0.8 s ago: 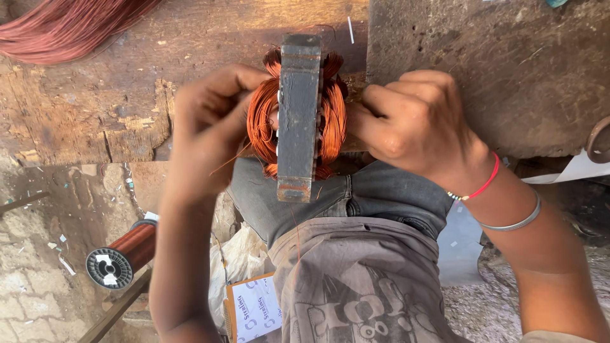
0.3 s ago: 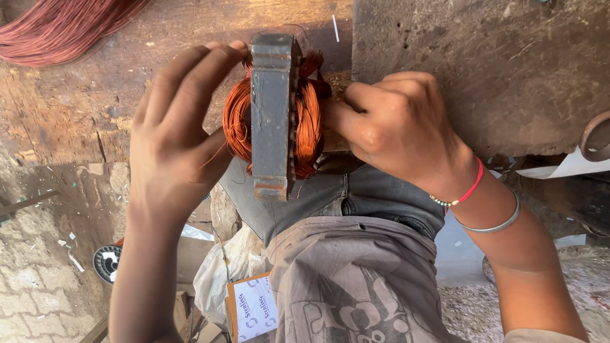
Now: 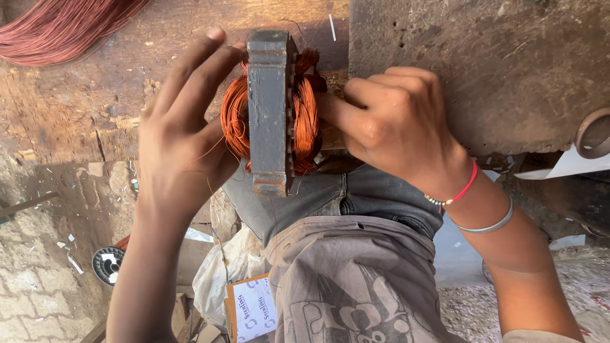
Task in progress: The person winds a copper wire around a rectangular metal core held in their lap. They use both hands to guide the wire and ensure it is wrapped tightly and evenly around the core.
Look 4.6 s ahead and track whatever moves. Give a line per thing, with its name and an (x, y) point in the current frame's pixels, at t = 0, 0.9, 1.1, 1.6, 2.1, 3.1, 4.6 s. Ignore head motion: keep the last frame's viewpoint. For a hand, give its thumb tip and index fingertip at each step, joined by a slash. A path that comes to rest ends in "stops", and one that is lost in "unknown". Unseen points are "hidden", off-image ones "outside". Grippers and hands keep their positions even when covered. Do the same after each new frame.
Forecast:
grey metal stator core with copper windings: (270, 112) (277, 107) (273, 106) (272, 105) (273, 110) (275, 109) (255, 105)
left hand: (253, 117)/(255, 93) (271, 121)/(271, 88) (270, 124)/(276, 89) (280, 119)/(273, 80) (272, 127)/(275, 86) (274, 124)/(271, 86) (275, 120)/(256, 58)
right hand: (352, 103)/(332, 107) (334, 103)/(331, 103) (329, 110)/(333, 114) (330, 106)/(325, 103) (328, 114)/(324, 113) (322, 113)/(310, 89) (314, 115)/(306, 103)

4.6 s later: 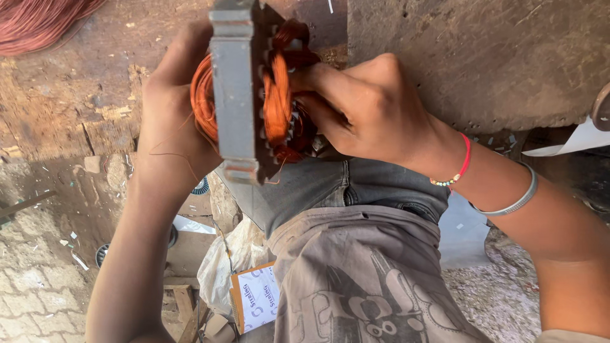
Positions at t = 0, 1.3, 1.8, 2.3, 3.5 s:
grey metal stator core with copper windings: (246, 91) (267, 98) (269, 96) (258, 93) (260, 93)
left hand: (269, 107)/(244, 37) (252, 116)/(259, 75) (263, 108)/(257, 75) (266, 100)/(261, 60) (259, 108)/(260, 71)
right hand: (312, 100)/(302, 87) (321, 104)/(316, 94) (322, 98)/(306, 78) (309, 91)/(295, 63) (309, 88)/(299, 67)

